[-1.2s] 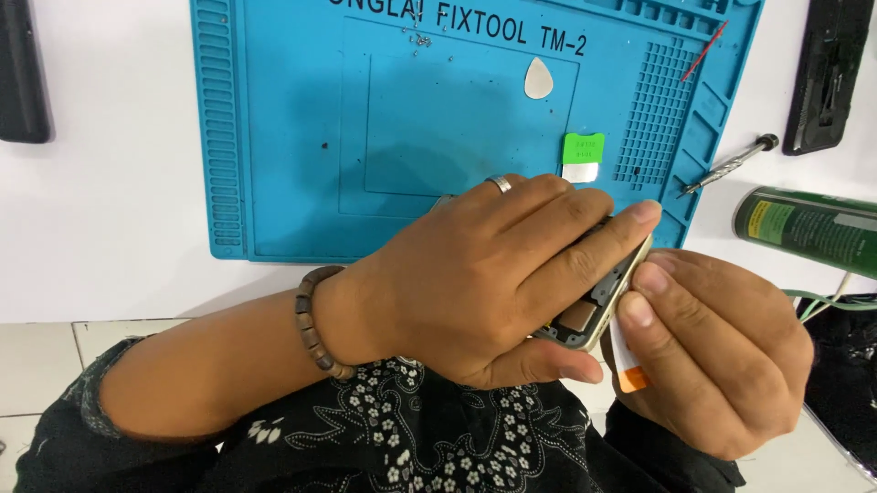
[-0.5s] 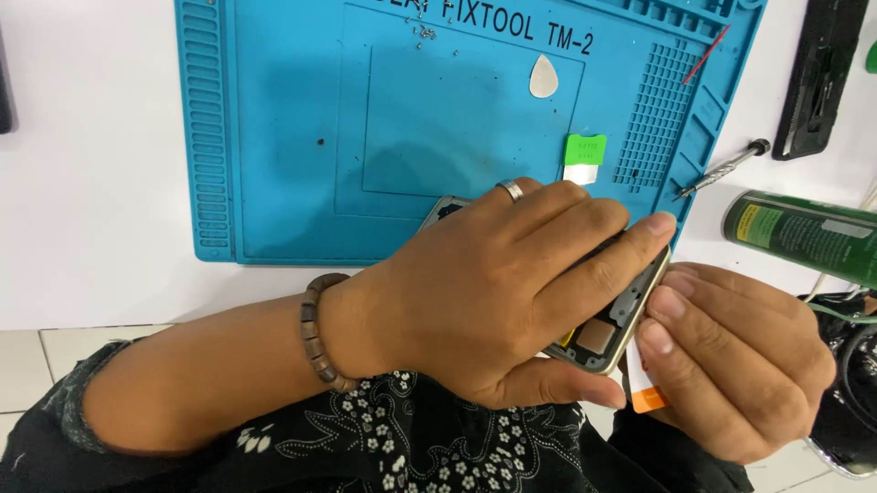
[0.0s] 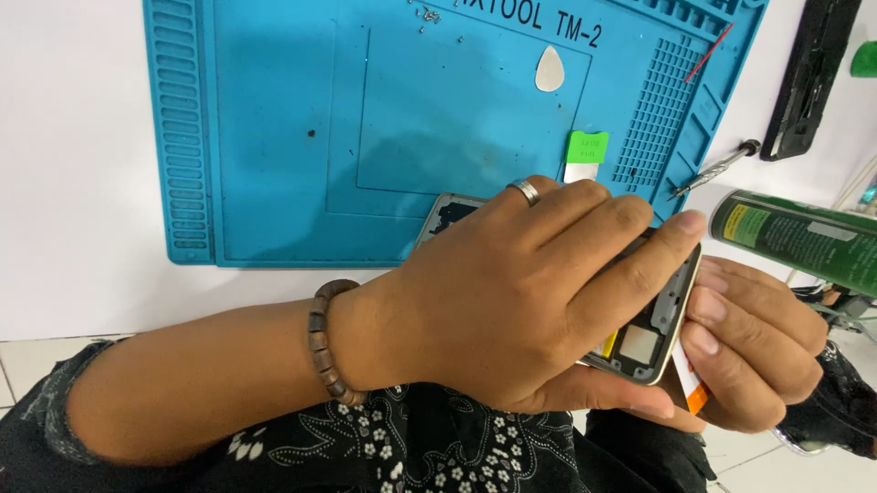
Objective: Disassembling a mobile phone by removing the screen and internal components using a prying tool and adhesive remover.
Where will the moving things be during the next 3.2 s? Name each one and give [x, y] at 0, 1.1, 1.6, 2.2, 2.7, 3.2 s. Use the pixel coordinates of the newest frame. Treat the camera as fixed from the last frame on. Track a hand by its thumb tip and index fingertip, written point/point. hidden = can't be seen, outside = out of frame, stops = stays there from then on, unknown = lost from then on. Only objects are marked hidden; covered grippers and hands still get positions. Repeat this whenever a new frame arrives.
opened silver-framed phone: [603, 294] [598, 297] [599, 304] [606, 302] [611, 307] [635, 301]
white and orange plastic card: [688, 379] [665, 389] [656, 388] [648, 386] [647, 385] [660, 370]
left hand: [665, 431]/[692, 224] [643, 429]/[686, 237] [640, 431]/[690, 241] [646, 426]/[696, 236] [641, 428]/[695, 233] [655, 418]/[702, 225]
right hand: [694, 379]/[706, 333] [679, 393]/[690, 367] [679, 401]/[684, 369] [663, 365]/[674, 349] [658, 344]/[677, 343] [673, 322]/[687, 329]

